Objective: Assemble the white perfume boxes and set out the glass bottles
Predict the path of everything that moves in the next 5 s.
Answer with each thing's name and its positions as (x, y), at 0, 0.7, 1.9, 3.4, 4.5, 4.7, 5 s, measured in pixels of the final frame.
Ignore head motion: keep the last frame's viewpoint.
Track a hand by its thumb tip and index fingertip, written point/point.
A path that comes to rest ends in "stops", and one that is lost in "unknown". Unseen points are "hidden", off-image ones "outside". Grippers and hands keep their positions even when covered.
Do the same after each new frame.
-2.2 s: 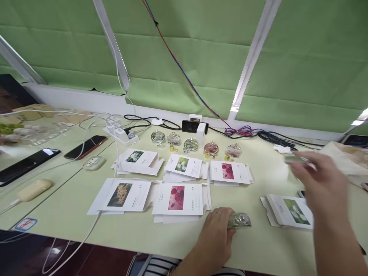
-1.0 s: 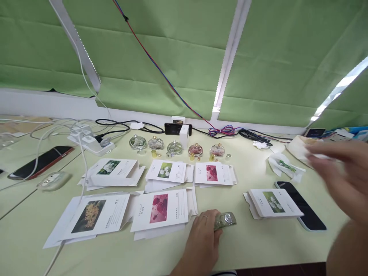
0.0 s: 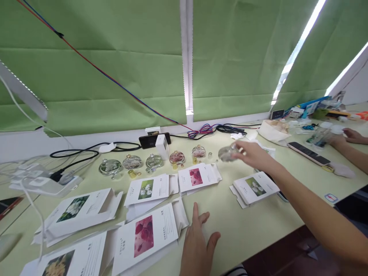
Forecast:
round glass bottle with pale green label: (228, 153) (212, 154) stops
flattened white box with light green flower picture: (254, 186) (254, 186) (251, 193) (245, 234) (236, 234) (248, 215) (249, 241)
left hand: (211, 231)/(195, 205) (215, 242)/(199, 209) (213, 241)/(200, 210) (226, 254)/(237, 234) unknown
right hand: (231, 156)/(229, 153) (210, 149)/(210, 143) (260, 201)/(250, 179) (238, 229)/(234, 217) (244, 233)/(236, 214) (255, 222)/(249, 205) (278, 240)/(257, 219)

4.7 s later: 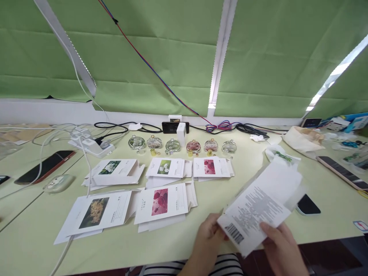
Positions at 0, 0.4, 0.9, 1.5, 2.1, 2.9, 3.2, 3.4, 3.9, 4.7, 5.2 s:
flattened white box with light green flower picture: (259, 207) (257, 226) (318, 194) (253, 202) (218, 207) (220, 208) (221, 207) (222, 205) (219, 197) stops
flat white cardboard insert: hidden hidden (236, 218) (236, 218) (206, 226) stops
assembled white box with dark green flower picture: (181, 133) (181, 133) (181, 133) (181, 133) (181, 133) (215, 123) (290, 215) (285, 221) (289, 239) (273, 200) (274, 206)
left hand: (225, 222)/(228, 223) (224, 222)/(222, 204) (214, 228)/(227, 212) (227, 238)/(233, 228) (233, 237)/(228, 207) (231, 234)/(227, 208) (236, 231)/(228, 206) (261, 236)/(245, 201) outside/(284, 203) (259, 214)/(258, 205) (261, 206)/(264, 204)
right hand: (263, 217)/(258, 202) (284, 240)/(265, 216) (306, 211)/(310, 196) unknown

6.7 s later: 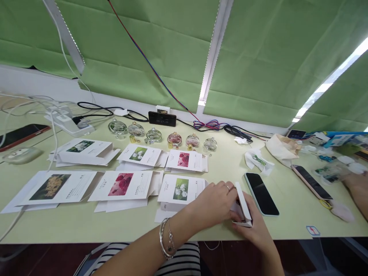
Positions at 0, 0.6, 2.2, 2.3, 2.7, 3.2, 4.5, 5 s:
assembled white box with dark green flower picture: (241, 205) (246, 205) (250, 188) (249, 187) (248, 191) (259, 196) (237, 159) (237, 159)
folded white cardboard insert: hidden hidden hidden hidden (225, 188) (228, 188) (239, 185) (232, 178)
left hand: (240, 215)/(234, 197) (243, 212)/(233, 199) (230, 193)/(239, 195) (232, 193)/(236, 197) (223, 181)/(221, 185) (213, 178)/(214, 183) (235, 179)/(234, 178) (221, 189)/(223, 186)

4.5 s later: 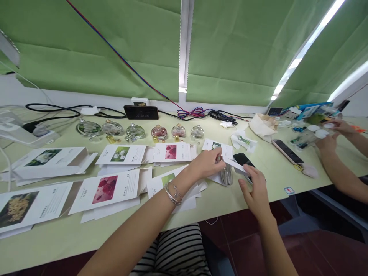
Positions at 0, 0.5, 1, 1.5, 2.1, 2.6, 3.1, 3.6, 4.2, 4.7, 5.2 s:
assembled white box with dark green flower picture: (217, 148) (217, 148) (217, 148) (217, 148) (217, 137) (260, 122) (263, 127) (280, 141) (290, 187) (282, 182) (314, 192)
folded white cardboard insert: (227, 167) (220, 161) (219, 160) (224, 162) (217, 160) (217, 160) (217, 160) (225, 161) (222, 158) (201, 165) (201, 165)
round glass bottle with dark green label: (226, 176) (227, 181) (225, 183) (229, 184) (227, 182) (227, 182) (227, 182) (227, 182) (227, 182) (232, 183) (235, 175)
left hand: (222, 163)/(220, 162) (210, 174)/(212, 171) (213, 184)/(213, 179) (211, 161)/(211, 159) (206, 134)/(205, 131) (210, 141)/(212, 142) (208, 141)/(208, 140) (215, 163)/(223, 153) (215, 158)/(211, 152) (234, 185)/(228, 174) (231, 179)/(239, 160)
right hand: (238, 181)/(239, 166) (228, 181)/(233, 169) (221, 186)/(227, 175) (224, 187)/(229, 181) (218, 147)/(217, 133) (250, 139)/(263, 122) (251, 143)/(265, 128) (263, 160)/(283, 145) (271, 198)/(294, 186) (263, 195)/(280, 179) (279, 202)/(306, 186)

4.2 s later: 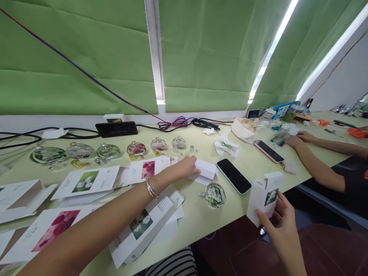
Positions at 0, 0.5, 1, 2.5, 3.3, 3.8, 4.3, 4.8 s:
assembled white box with dark green flower picture: (265, 199) (253, 192) (274, 198) (204, 163) (197, 171) (209, 186) (212, 195) (218, 192)
folded white cardboard insert: (204, 171) (175, 186) stops
round glass bottle with dark green label: (214, 195) (219, 196) (219, 187) (195, 148) stops
left hand: (198, 171)/(195, 164) (219, 199)/(213, 187) (215, 194)/(221, 171) outside unknown
right hand: (258, 208)/(278, 191) (249, 207)/(263, 185) (264, 212)/(287, 190) (215, 177)/(210, 158) (201, 188)/(201, 171) (224, 173)/(222, 166) (224, 180)/(227, 174) (230, 182)/(226, 182)

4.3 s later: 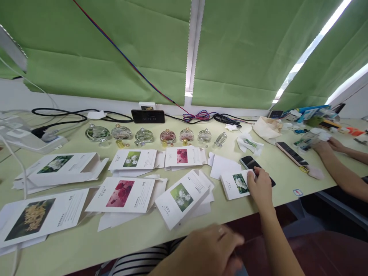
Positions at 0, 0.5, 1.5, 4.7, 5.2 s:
assembled white box with dark green flower picture: (237, 184) (244, 183) (229, 175) (232, 184) (232, 184)
left hand: (244, 245)/(249, 224) (242, 197)/(241, 178) (244, 209)/(245, 188) unknown
right hand: (251, 172)/(252, 168) (255, 175)/(250, 175) (239, 190)/(234, 178) (211, 145)/(210, 145) (241, 149)/(242, 147)

